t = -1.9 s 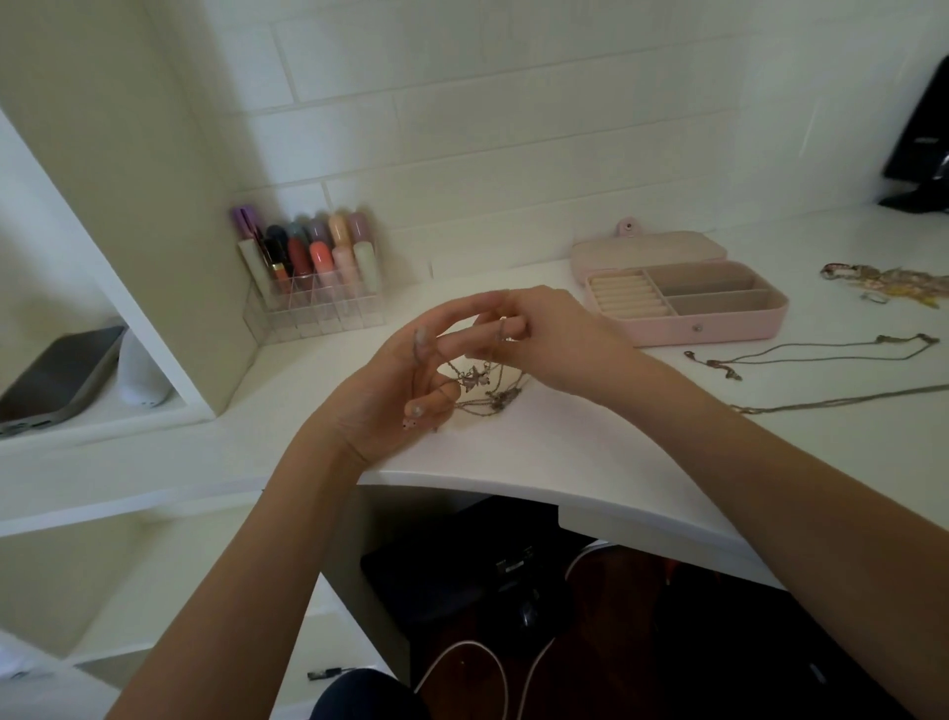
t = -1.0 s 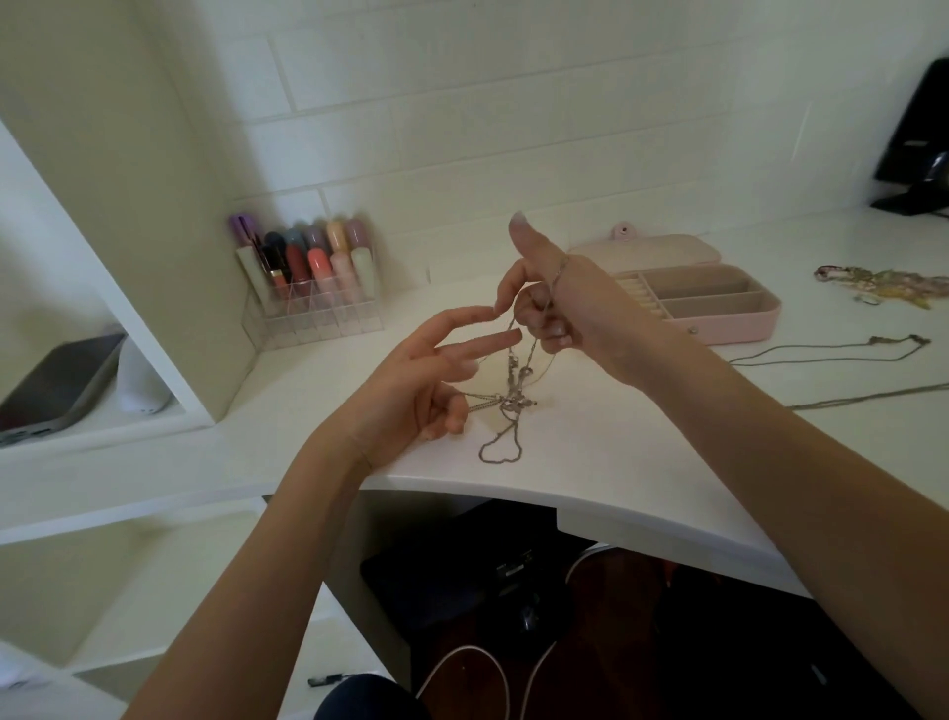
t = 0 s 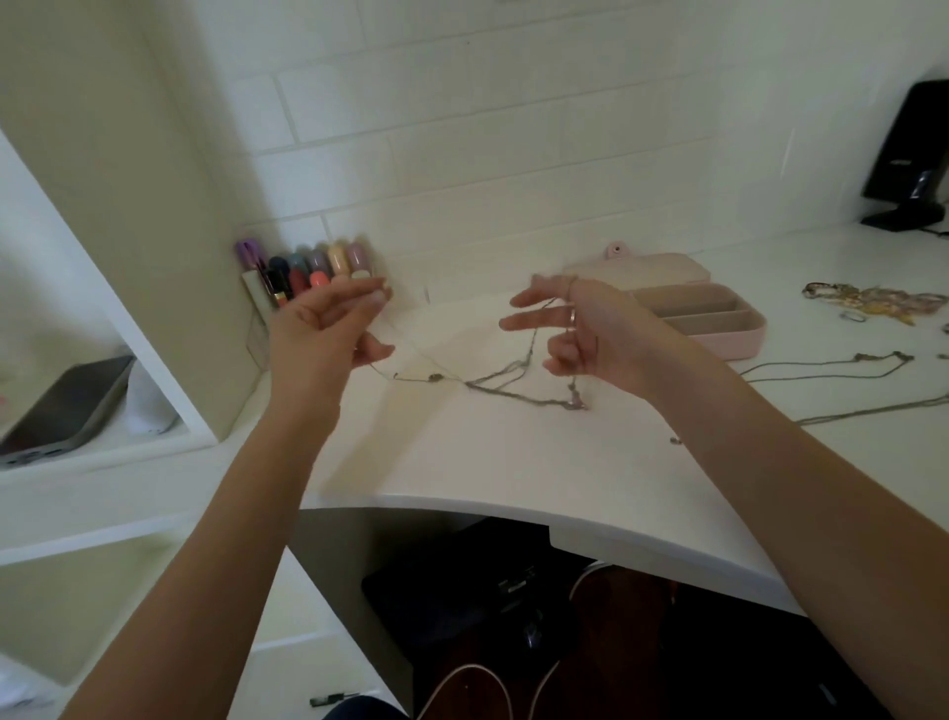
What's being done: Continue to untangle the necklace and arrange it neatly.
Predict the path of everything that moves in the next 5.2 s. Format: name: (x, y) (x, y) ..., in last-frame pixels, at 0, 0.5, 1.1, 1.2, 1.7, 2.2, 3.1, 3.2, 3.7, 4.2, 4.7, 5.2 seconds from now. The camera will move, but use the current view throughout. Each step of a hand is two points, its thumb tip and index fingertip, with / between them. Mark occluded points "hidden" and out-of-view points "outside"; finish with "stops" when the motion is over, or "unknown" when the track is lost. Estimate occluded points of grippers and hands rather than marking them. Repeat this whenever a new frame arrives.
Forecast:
tangled bunch of necklace chains: (519, 386) (497, 387) (505, 402) (520, 401) (525, 398) (499, 394) (460, 397) (450, 398) (473, 405) (479, 406) (489, 405) (489, 405)
thin silver pendant necklace: (420, 361) (423, 282) (460, 342) (451, 346) (449, 353) (417, 350) (388, 352) (388, 358) (436, 367) (420, 356) (441, 358) (457, 363)
left hand: (379, 297)/(380, 281) (378, 157)/(381, 141) (465, 295)/(480, 310) (465, 289)/(475, 308) (465, 322)/(475, 327) (419, 310)/(426, 327) (390, 318)/(399, 336) (396, 315)/(407, 337) (447, 323)/(448, 342) (422, 299)/(430, 324) (446, 308)/(457, 339) (463, 339)/(475, 342)
right hand: (528, 283)/(516, 307) (449, 385)/(445, 380) (468, 296)/(469, 302) (469, 294)/(471, 296) (470, 314)/(464, 301) (462, 318)/(467, 322) (505, 296)/(507, 319) (494, 313)/(501, 335) (470, 305)/(472, 314) (472, 342)/(474, 355) (455, 326)/(463, 329) (455, 324)/(451, 318)

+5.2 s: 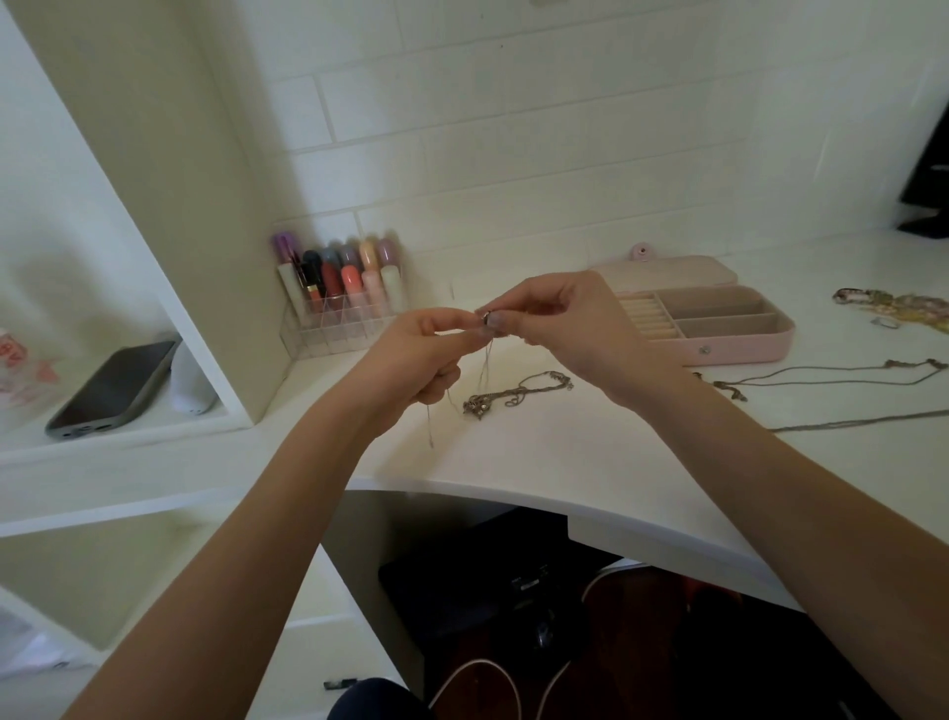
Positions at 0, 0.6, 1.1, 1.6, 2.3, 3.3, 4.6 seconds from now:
thin silver pendant necklace: (483, 355) (473, 342) (487, 339) (507, 341) (527, 342) (454, 294) (562, 358)
left hand: (490, 332)/(501, 336) (452, 306)/(449, 311) (443, 306)/(449, 321) (506, 370)/(502, 383) (536, 462)/(514, 469) (432, 263)/(480, 305) (535, 358)/(534, 363)
right hand: (483, 318)/(480, 311) (490, 323)/(497, 329) (499, 313)/(502, 316) (515, 279)/(511, 287) (529, 244)/(528, 251) (523, 255)/(516, 267) (534, 234)/(555, 279)

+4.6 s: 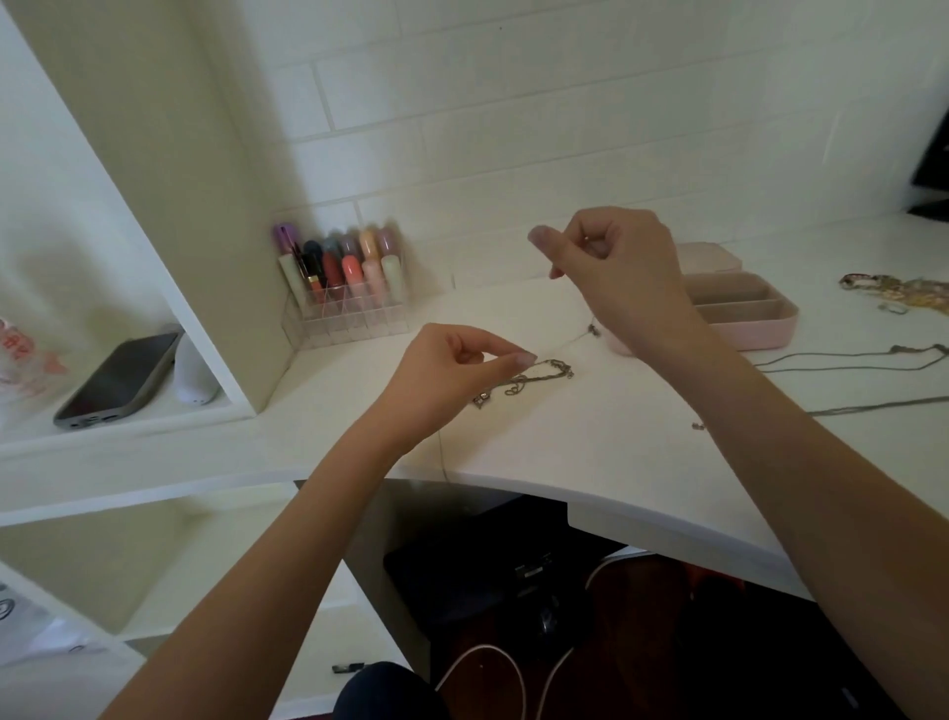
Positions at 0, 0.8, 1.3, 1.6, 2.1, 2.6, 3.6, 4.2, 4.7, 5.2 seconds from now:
thin silver pendant necklace: (560, 346) (539, 327) (483, 358) (479, 367) (472, 365) (487, 355) (496, 364) (485, 353) (493, 355) (487, 374)
left hand: (534, 346)/(532, 351) (537, 331)/(548, 342) (505, 318)/(504, 340) (493, 338)/(507, 351) (482, 330)/(492, 349) (486, 332)/(495, 351) (509, 334)/(526, 337) (471, 309)/(479, 284) (457, 307)/(463, 293) (456, 297)/(470, 308)
right hand: (531, 220)/(554, 266) (523, 236)/(533, 259) (493, 314)/(494, 315) (500, 336)/(499, 335) (487, 322)/(504, 329) (499, 345)/(511, 341) (500, 312)/(494, 314) (482, 304)/(496, 323) (488, 323)/(500, 331) (491, 279)/(494, 306)

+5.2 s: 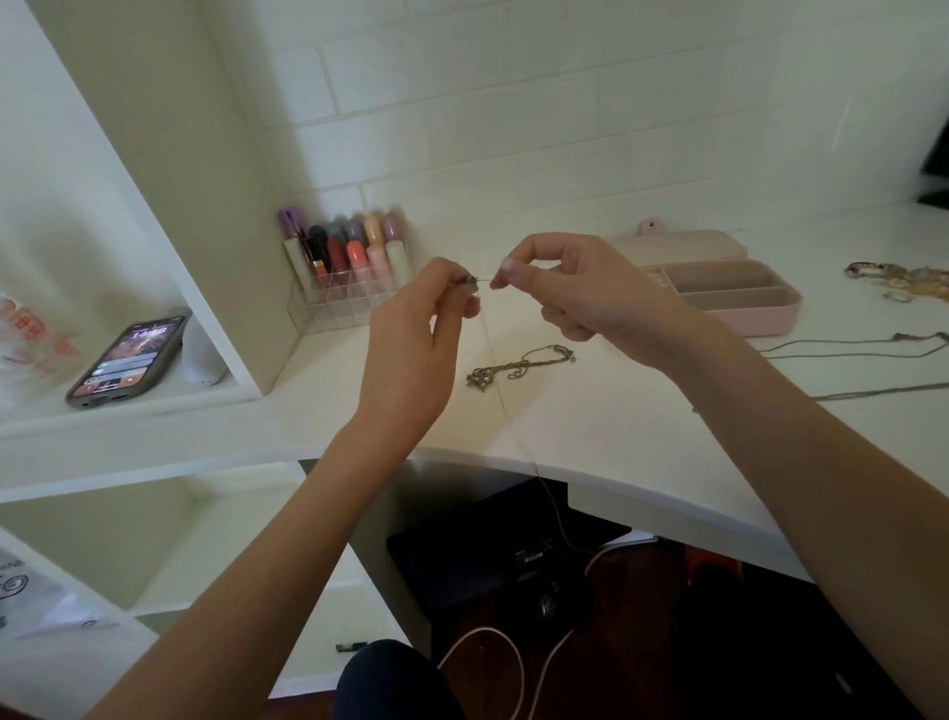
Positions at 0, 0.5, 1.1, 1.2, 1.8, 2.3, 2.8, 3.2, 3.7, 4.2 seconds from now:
thin silver pendant necklace: (491, 356) (467, 356) (486, 359) (487, 360) (482, 290) (490, 294) (483, 300) (485, 301) (474, 295) (486, 290)
left hand: (460, 280)/(474, 291) (460, 275)/(465, 234) (455, 290)/(462, 257) (461, 290)/(472, 256) (463, 293)/(487, 296) (482, 297)/(498, 296) (497, 296)/(481, 311) (504, 294)/(494, 304) (460, 295)/(476, 299) (468, 293)/(484, 301)
right hand: (496, 262)/(499, 289) (500, 268)/(506, 275) (485, 278)/(484, 293) (486, 273)/(489, 289) (506, 256)/(507, 276) (511, 255)/(509, 277) (510, 255)/(505, 276) (506, 255)/(503, 276) (513, 250)/(506, 271) (535, 239)/(545, 250)

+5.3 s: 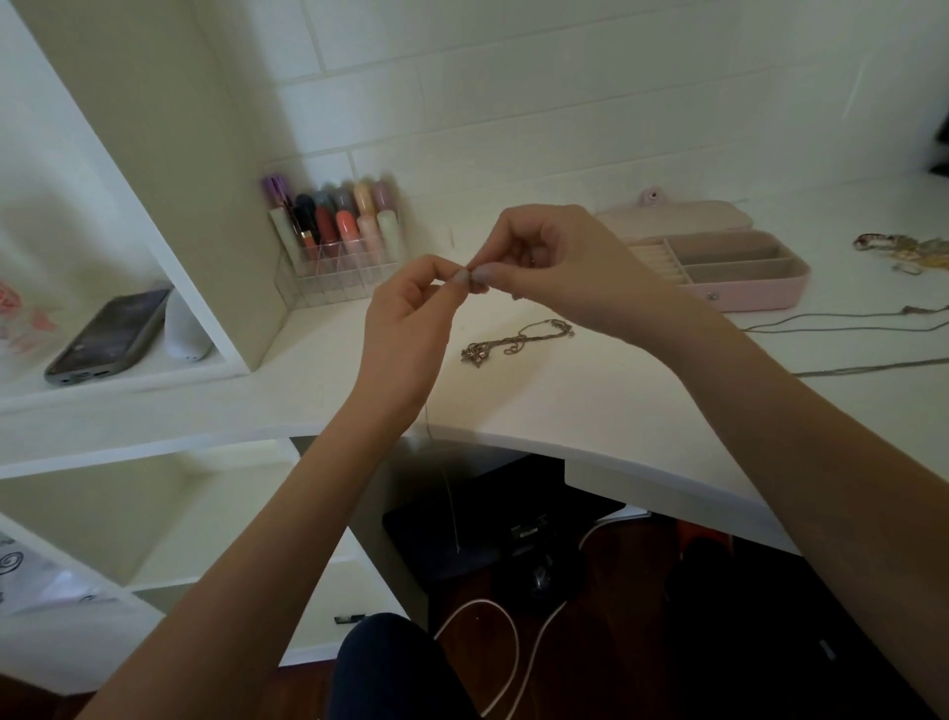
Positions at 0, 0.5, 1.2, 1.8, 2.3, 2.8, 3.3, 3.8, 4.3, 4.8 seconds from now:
thin silver pendant necklace: (472, 282) (485, 287) (457, 277) (525, 347) (536, 372) (596, 379) (858, 292) (946, 418) (893, 391) outside
left hand: (462, 272)/(480, 289) (487, 283)/(481, 302) (444, 253)/(448, 288) (512, 244)/(528, 264) (545, 267)/(548, 263) (633, 275)/(591, 255) (856, 308)/(885, 322) (925, 398)/(930, 397) (890, 394)/(908, 383) (896, 399)/outside
right hand: (480, 273)/(480, 274) (485, 275)/(499, 286) (494, 303)/(492, 300) (526, 262)/(513, 242) (538, 288)/(540, 229) (619, 278)/(601, 276) outside outside outside outside

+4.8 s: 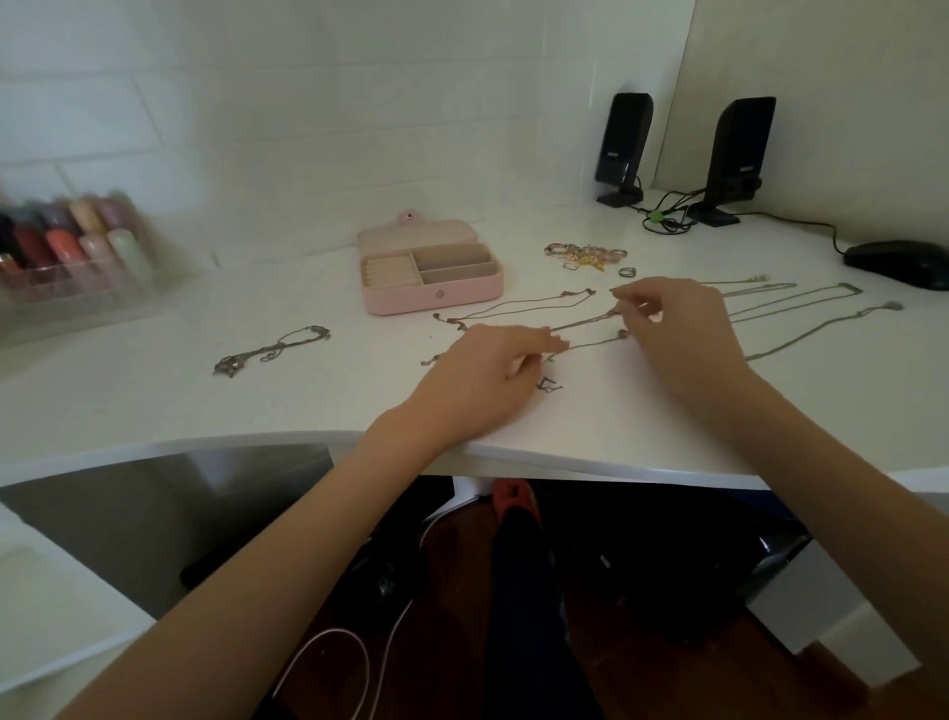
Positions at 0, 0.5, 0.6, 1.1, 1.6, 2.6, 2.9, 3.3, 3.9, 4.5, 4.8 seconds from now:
tangled bunch of necklace chains: (268, 350) (268, 350) (268, 350) (256, 356) (218, 344) (245, 336) (232, 335) stops
thin silver pendant necklace: (581, 346) (554, 354) stops
left hand: (532, 350)/(564, 336) (542, 378)/(548, 321) (502, 359)/(509, 304) (240, 355)/(241, 356) (211, 299)/(209, 302) (235, 332)/(241, 322) (223, 325)/(227, 336) (190, 324)/(209, 315) (211, 306)/(216, 320) (189, 306)/(188, 319) (231, 311)/(227, 309)
right hand: (623, 297)/(614, 287) (598, 329)/(585, 302) (554, 321)/(535, 298) (268, 335)/(269, 343) (210, 319)/(220, 312) (241, 301)/(249, 312) (235, 302)/(236, 318) (244, 301)/(234, 302) (240, 294)/(239, 299) (236, 296)/(244, 300) (229, 297)/(234, 301)

